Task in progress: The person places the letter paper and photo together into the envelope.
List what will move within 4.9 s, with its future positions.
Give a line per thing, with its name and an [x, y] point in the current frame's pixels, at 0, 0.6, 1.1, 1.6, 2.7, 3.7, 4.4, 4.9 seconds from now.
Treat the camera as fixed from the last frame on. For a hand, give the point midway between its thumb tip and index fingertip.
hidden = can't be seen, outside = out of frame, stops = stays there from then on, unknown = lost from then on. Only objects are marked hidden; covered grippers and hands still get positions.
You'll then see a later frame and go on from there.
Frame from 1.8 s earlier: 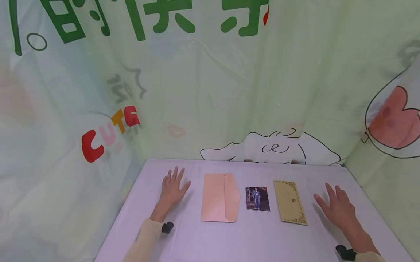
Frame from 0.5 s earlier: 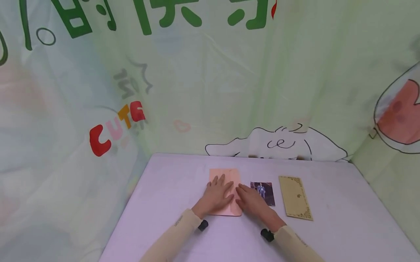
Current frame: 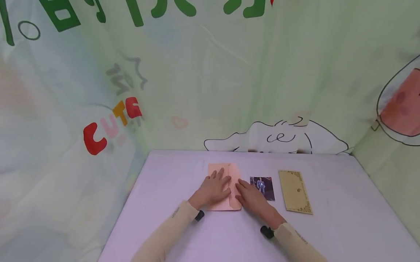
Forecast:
small dark photo: [262, 188] [262, 188] [262, 188] [262, 188] [263, 188] [261, 186] [252, 187] [245, 187]
right hand: [246, 189] [246, 189] [263, 178] [281, 180] [283, 178] [281, 176] [271, 177] [263, 176]

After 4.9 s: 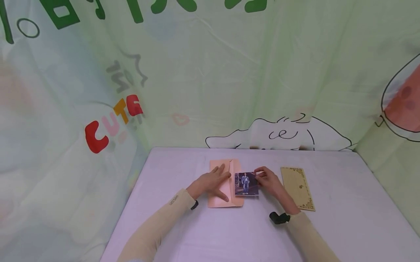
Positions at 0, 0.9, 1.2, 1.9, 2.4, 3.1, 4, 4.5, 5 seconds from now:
small dark photo: [247, 184] [238, 183] [235, 184] [233, 186] [232, 187] [232, 188] hidden hidden hidden
right hand: [265, 174] [257, 173] [253, 174] [245, 175] [243, 176] [239, 178] [261, 184] [279, 185] [296, 181]

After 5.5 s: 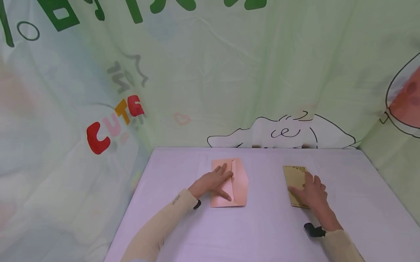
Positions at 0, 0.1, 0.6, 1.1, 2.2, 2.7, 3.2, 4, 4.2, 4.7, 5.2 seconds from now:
folded tan letter paper: [300, 187] [300, 187] [300, 187] [302, 188] [295, 185] [288, 185] [283, 184] [273, 182] [269, 182] [261, 181] [253, 180]
right hand: [308, 180] [308, 181] [309, 179] [323, 179] [315, 177] [308, 177] [303, 175] [291, 173] [288, 172] [280, 172] [272, 170]

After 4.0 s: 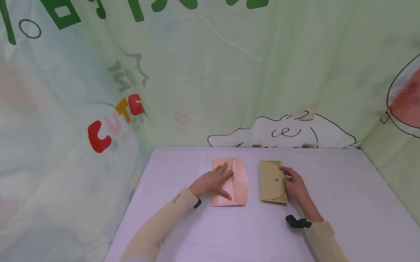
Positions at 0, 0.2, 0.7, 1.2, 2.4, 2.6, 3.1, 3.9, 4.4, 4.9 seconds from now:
folded tan letter paper: [273, 181] [270, 181] [261, 180] [254, 179] [243, 180] [243, 180] [243, 179] [244, 179] [244, 178] [239, 179]
right hand: [292, 173] [289, 172] [281, 171] [272, 170] [263, 170] [262, 171] [262, 172] [262, 171] [262, 171] [257, 171]

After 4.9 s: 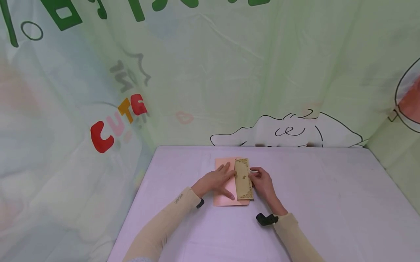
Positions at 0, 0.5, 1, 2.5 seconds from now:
right hand: [260, 171] [254, 172] [250, 173] [257, 173]

